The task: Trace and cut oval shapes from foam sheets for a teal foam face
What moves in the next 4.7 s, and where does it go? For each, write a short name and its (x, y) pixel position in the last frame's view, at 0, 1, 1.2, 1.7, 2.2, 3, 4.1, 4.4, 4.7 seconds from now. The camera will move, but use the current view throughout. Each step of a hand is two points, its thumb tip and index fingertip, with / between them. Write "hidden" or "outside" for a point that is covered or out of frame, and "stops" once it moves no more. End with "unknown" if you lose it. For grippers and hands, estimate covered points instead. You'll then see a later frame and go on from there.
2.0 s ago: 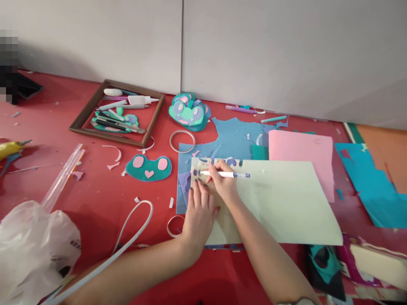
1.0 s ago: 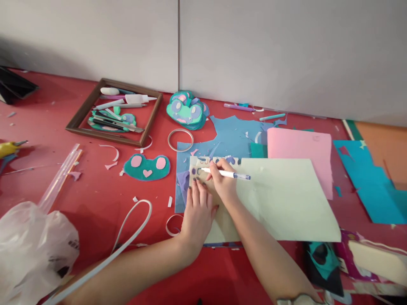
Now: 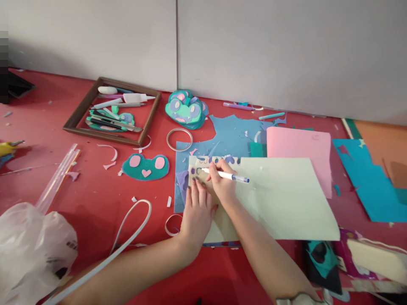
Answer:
white marker pen with blue end: (225, 175) (224, 176) (225, 176) (226, 175) (222, 176) (224, 174) (224, 169) (227, 160) (230, 153)
right hand: (211, 163)/(215, 175) (210, 165)/(215, 178) (210, 165)/(214, 176) (210, 167)/(214, 178) (207, 168)/(212, 178) (211, 168)/(215, 178) (218, 161)/(210, 151) (221, 160)/(212, 148) (232, 152)/(229, 150)

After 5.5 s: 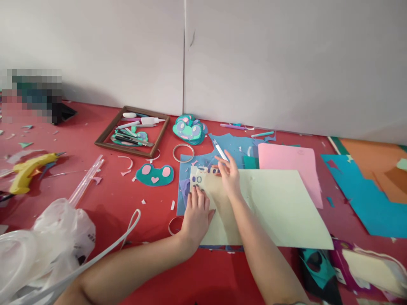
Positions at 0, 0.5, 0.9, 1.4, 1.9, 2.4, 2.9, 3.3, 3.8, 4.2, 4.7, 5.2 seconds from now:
white marker pen with blue end: (219, 150) (221, 155) (221, 155) (221, 155) (219, 151) (229, 143) (230, 178) (230, 180) (230, 179) (226, 179) stops
thin whitish tape ring: (184, 153) (183, 154) (183, 144) (184, 137) stops
right hand: (220, 162)/(222, 152) (189, 157)/(193, 160) (193, 147)/(192, 150) (201, 135)/(199, 141) (216, 152)/(227, 150) (229, 145)/(229, 148) (220, 167)/(220, 172) (214, 169)/(217, 179) (212, 170)/(218, 180) stops

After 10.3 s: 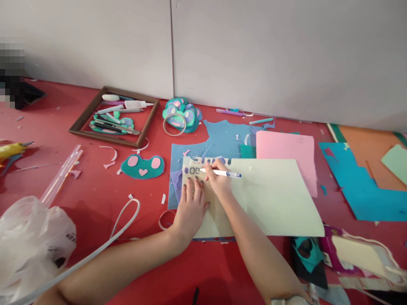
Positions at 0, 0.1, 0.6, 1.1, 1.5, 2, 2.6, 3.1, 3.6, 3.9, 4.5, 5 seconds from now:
white marker pen with blue end: (220, 173) (221, 173) (219, 173) (221, 173) (221, 174) (228, 171) (232, 168) (228, 173) stops
right hand: (206, 164)/(211, 174) (206, 164)/(211, 174) (204, 164)/(210, 174) (207, 164)/(211, 174) (206, 167)/(212, 176) (214, 161)/(218, 172) (220, 158)/(221, 169) (214, 163)/(219, 173) (211, 166)/(216, 175) (212, 164)/(217, 175) (211, 165)/(216, 175) (211, 167)/(216, 177)

